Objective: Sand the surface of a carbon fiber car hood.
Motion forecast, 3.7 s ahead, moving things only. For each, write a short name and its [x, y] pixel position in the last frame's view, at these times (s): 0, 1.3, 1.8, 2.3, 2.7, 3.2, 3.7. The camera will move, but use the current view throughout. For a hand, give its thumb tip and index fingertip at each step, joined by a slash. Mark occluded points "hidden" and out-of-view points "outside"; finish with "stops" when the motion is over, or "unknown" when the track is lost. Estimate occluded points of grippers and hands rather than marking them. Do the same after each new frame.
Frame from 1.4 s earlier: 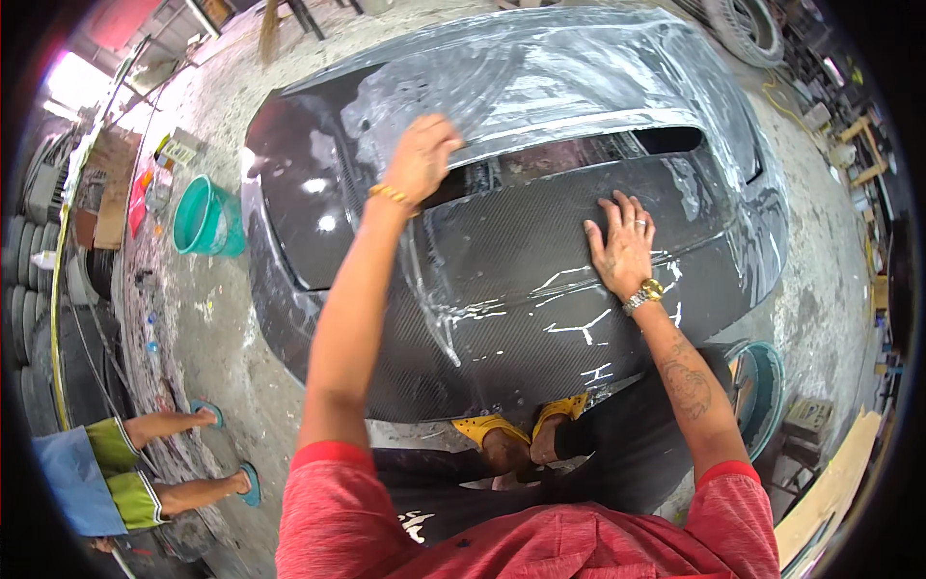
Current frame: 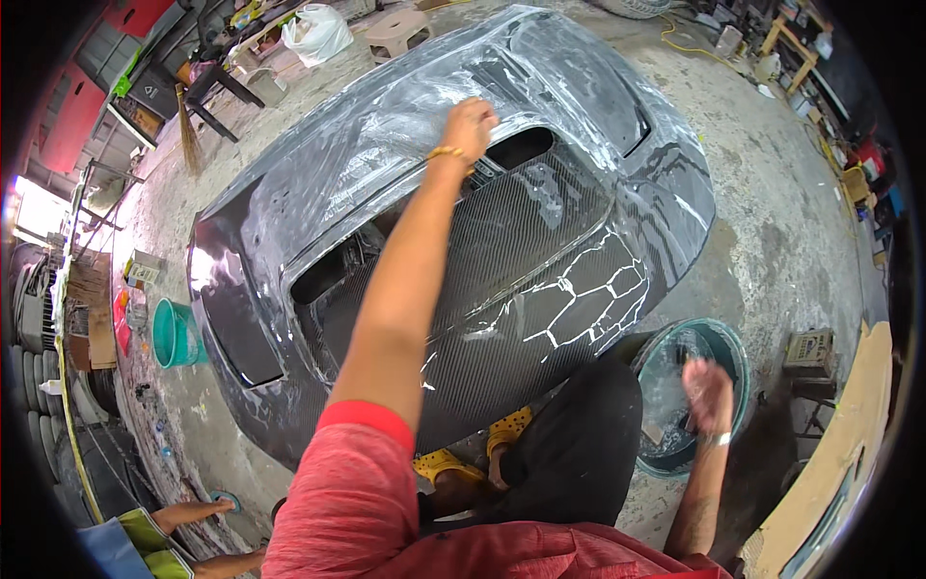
left hand: [490, 121]/[487, 121] [432, 156]/[426, 157] [380, 182]/[375, 180] [357, 210]/[355, 208] [360, 205]/[357, 202] [349, 214]/[349, 214] [288, 266]/[285, 265]
right hand: [709, 358]/[698, 356] [575, 197]/[598, 159] [579, 193]/[600, 158] unknown

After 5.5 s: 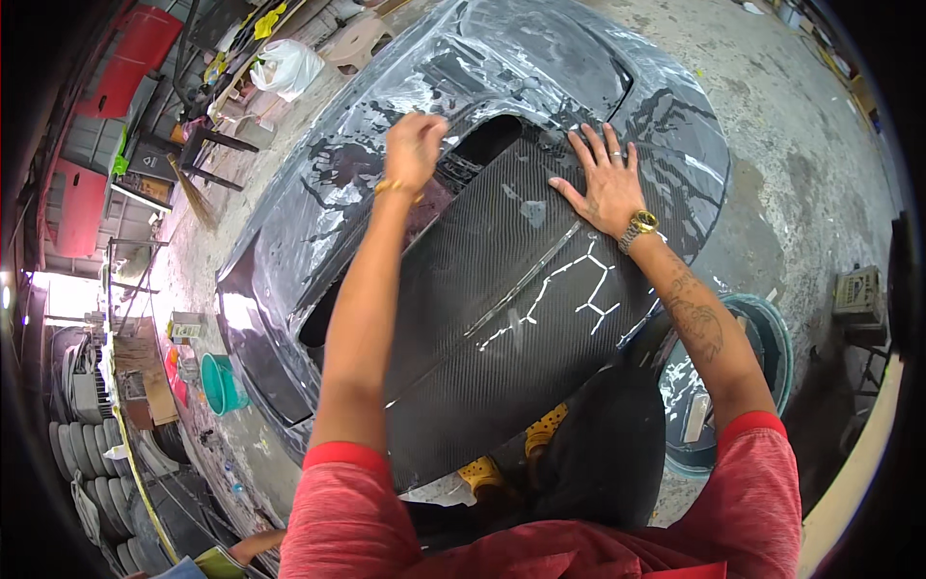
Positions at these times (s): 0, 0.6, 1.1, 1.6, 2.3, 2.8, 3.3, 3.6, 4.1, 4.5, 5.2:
small folded gray sandpaper: hidden hidden hidden hidden hidden [355, 372] [376, 475] [428, 443] [540, 357] [527, 338] [436, 425]
left hand: [441, 124]/[441, 123] [472, 101]/[471, 101] [452, 112]/[448, 111] [433, 130]/[433, 131] [368, 170]/[365, 169] [341, 362]/[347, 353] [371, 469]/[366, 458] [424, 443]/[418, 429] [535, 355]/[536, 333] [521, 333]/[521, 314] [423, 435]/[422, 424]

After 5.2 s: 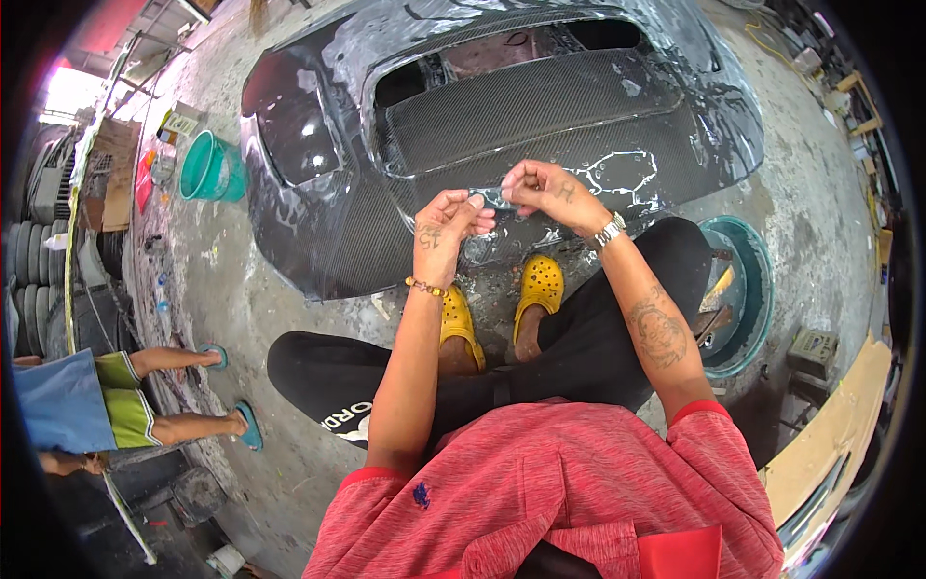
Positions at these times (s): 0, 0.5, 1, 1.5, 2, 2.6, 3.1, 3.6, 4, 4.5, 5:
small folded gray sandpaper: [491, 198] [473, 234] [470, 242] [468, 230] [470, 226] [450, 172] [426, 172] [405, 177] [438, 171] [533, 139] [512, 114]
left hand: [477, 200]/[475, 194] [453, 220]/[456, 219] [463, 231]/[460, 228] [466, 237]/[464, 232] [471, 236]/[468, 228] [446, 178]/[447, 172] [416, 174]/[416, 167] [400, 180]/[398, 176] [434, 170]/[430, 165] [522, 144]/[519, 141] [508, 118]/[505, 116]
right hand: [505, 190]/[503, 185] [475, 222]/[475, 220] [475, 218]/[472, 217] [474, 225]/[464, 220] [476, 226]/[470, 217] [664, 124]/[678, 105] [669, 136]/[679, 116] stops

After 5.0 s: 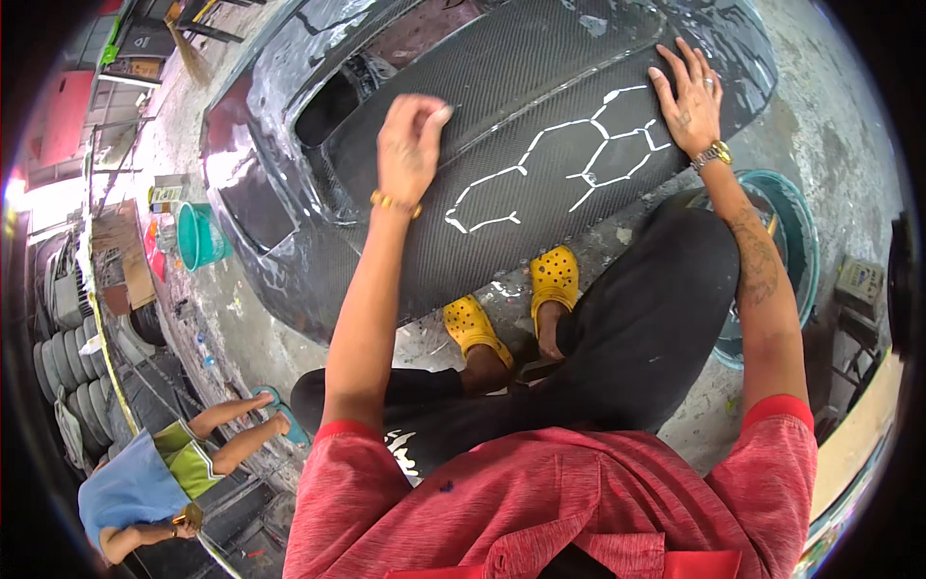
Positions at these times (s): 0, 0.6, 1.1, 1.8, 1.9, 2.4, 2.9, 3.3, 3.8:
small folded gray sandpaper: [450, 109] [424, 174] [441, 162] [426, 179] [424, 181] [413, 194] [431, 178] [468, 147] hidden
left hand: [447, 116]/[443, 114] [421, 183]/[416, 174] [435, 166]/[431, 159] [442, 206]/[441, 200] [433, 211]/[433, 205] [401, 197]/[399, 192] [425, 176]/[421, 171] [466, 143]/[462, 139] [521, 104]/[517, 101]

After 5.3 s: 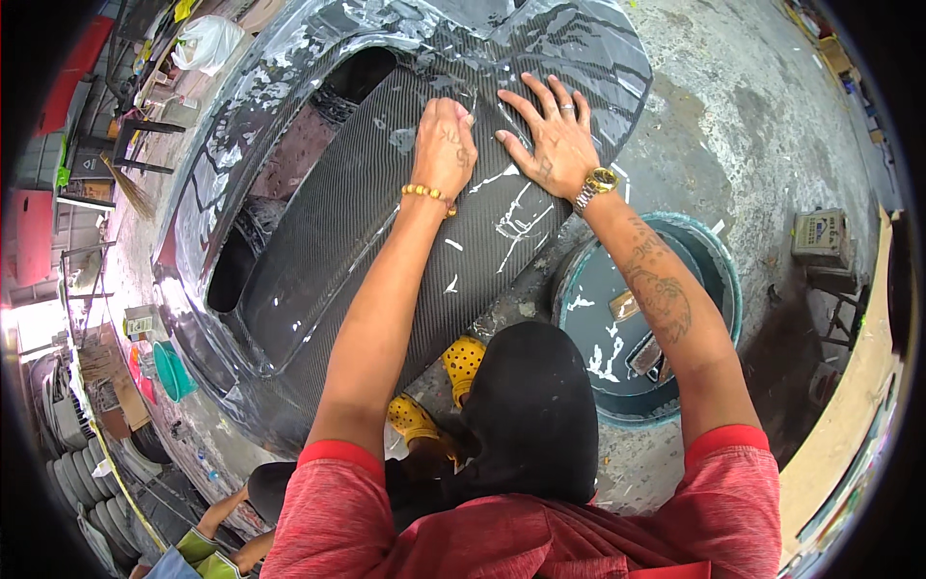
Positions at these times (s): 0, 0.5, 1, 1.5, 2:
left hand: [462, 106]/[461, 105] [466, 93]/[464, 92] [468, 85]/[465, 85] [462, 66]/[454, 70] [461, 77]/[456, 80]

